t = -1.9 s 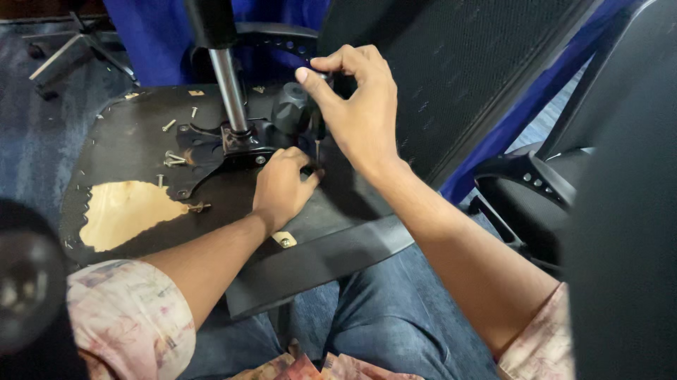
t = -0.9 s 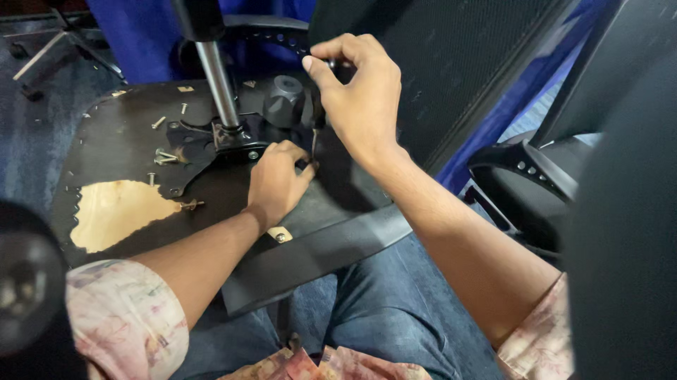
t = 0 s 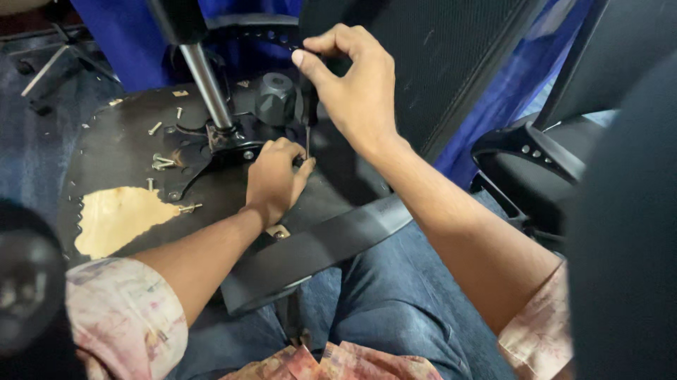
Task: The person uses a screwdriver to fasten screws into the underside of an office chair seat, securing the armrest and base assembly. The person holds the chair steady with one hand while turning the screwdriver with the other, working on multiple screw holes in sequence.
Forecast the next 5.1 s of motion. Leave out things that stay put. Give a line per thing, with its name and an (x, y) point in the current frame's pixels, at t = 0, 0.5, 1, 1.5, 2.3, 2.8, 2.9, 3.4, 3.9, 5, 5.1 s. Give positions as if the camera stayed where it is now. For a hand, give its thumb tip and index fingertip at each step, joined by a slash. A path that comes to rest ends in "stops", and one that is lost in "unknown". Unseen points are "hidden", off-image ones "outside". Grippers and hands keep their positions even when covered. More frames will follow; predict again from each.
right hand: (304, 57)/(316, 49) (295, 63)/(301, 52) (291, 61)/(301, 48) (306, 51)/(312, 39) (290, 56)/(298, 45) (295, 62)/(304, 53) (299, 53)/(299, 32) (302, 55)/(298, 38) (287, 60)/(284, 44) (287, 65)/(288, 34) (284, 66)/(283, 41)

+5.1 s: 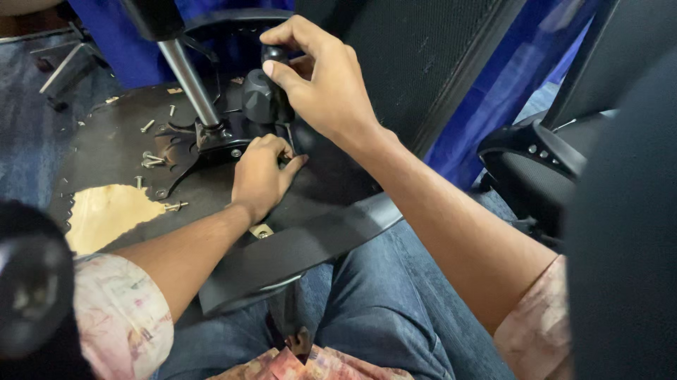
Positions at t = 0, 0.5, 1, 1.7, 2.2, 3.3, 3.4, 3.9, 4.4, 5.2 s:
black-handled screwdriver: (282, 99) (315, 92) (322, 113) (318, 112) (317, 115) (321, 113) (319, 114) (317, 114) (313, 115) (321, 109)
right hand: (266, 63)/(264, 38) (307, 47)/(313, 26) (315, 73)/(327, 62) (317, 71)/(318, 60) (316, 75)/(311, 68) (323, 73)/(320, 66) (320, 74)/(318, 65) (322, 84)/(316, 71) (309, 77)/(306, 60) (323, 72)/(323, 53)

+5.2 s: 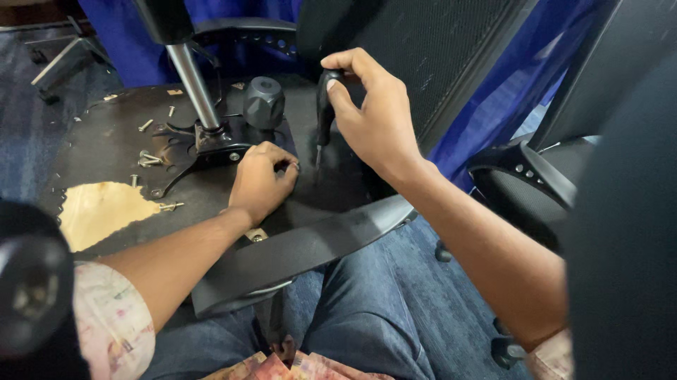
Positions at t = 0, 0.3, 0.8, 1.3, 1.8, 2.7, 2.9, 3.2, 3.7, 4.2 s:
black-handled screwdriver: (324, 116) (318, 121) (321, 117) (332, 121) (330, 129) (331, 117) (332, 110) (326, 114) (316, 116) (309, 121)
right hand: (327, 80)/(328, 63) (315, 88)/(319, 78) (318, 80)/(321, 60) (342, 87)/(337, 77) (325, 95)/(332, 79) (333, 89)/(348, 61) (339, 86)/(352, 56) (336, 87)/(344, 64) (314, 96)/(326, 72) (299, 98)/(314, 77)

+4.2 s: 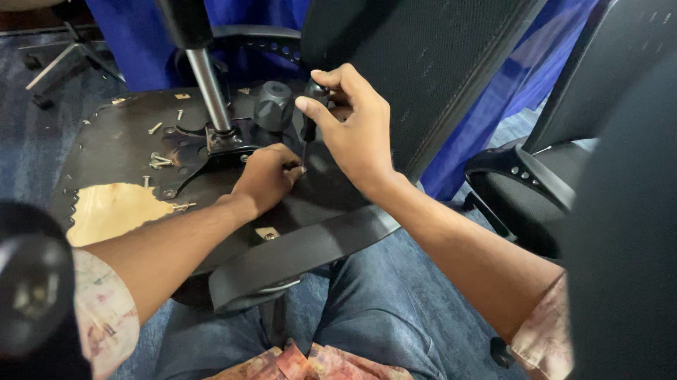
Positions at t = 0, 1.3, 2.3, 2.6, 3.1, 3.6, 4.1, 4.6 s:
black-handled screwdriver: (310, 122) (308, 108) (310, 108) (305, 109) (308, 115) (304, 122) (310, 122) (305, 132)
right hand: (300, 101)/(315, 81) (310, 71)/(311, 53) (311, 67)/(315, 56) (296, 69)/(310, 67) (301, 75)/(314, 71) (294, 88)/(305, 80) (305, 88)/(318, 81) (296, 93)/(309, 80)

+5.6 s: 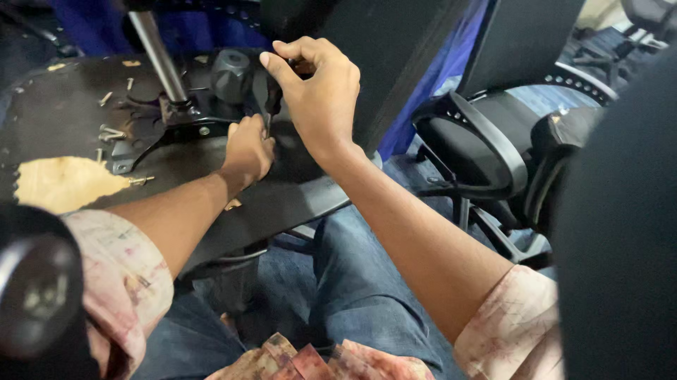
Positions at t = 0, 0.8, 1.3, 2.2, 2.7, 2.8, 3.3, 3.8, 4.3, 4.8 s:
black-handled screwdriver: (271, 97) (273, 89) (257, 86) (256, 91) (249, 83) (250, 84) (257, 77) (269, 75) stops
black mesh office chair with torn seat lining: (193, 154) (200, 155) (203, 158) (200, 152) (202, 165) (205, 162) (200, 157) stops
left hand: (270, 143)/(264, 134) (274, 143)/(270, 138) (276, 145)/(275, 135) (270, 142)/(271, 133) (273, 151)/(276, 144) (279, 150)/(277, 143) (275, 147)/(273, 143) stops
right hand: (268, 56)/(278, 50) (266, 43)/(282, 40) (237, 35)/(250, 30) (238, 44)/(256, 39) (233, 34)/(251, 25) (229, 31)/(248, 26) (249, 28)/(260, 15) (270, 29)/(273, 12) (265, 22)/(269, 13) (263, 25)/(265, 20)

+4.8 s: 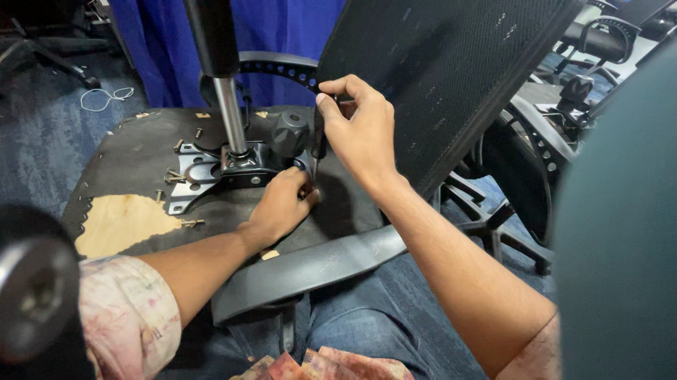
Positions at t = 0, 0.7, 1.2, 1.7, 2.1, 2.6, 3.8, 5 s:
black-handled screwdriver: (319, 135) (320, 148) (325, 156) (322, 141) (321, 142) (329, 140) (336, 146) (341, 147)
left hand: (317, 196)/(307, 191) (317, 200)/(308, 194) (318, 199)/(305, 193) (318, 198)/(307, 192) (318, 199)/(310, 195) (313, 200)/(313, 192) (312, 179)/(305, 181) (315, 196)/(314, 191)
right hand: (320, 96)/(321, 90) (304, 107)/(321, 100) (309, 112)/(324, 105) (317, 93)/(318, 84) (310, 101)/(322, 90) (322, 104)/(332, 85) (334, 106)/(344, 100) (340, 106)/(347, 102)

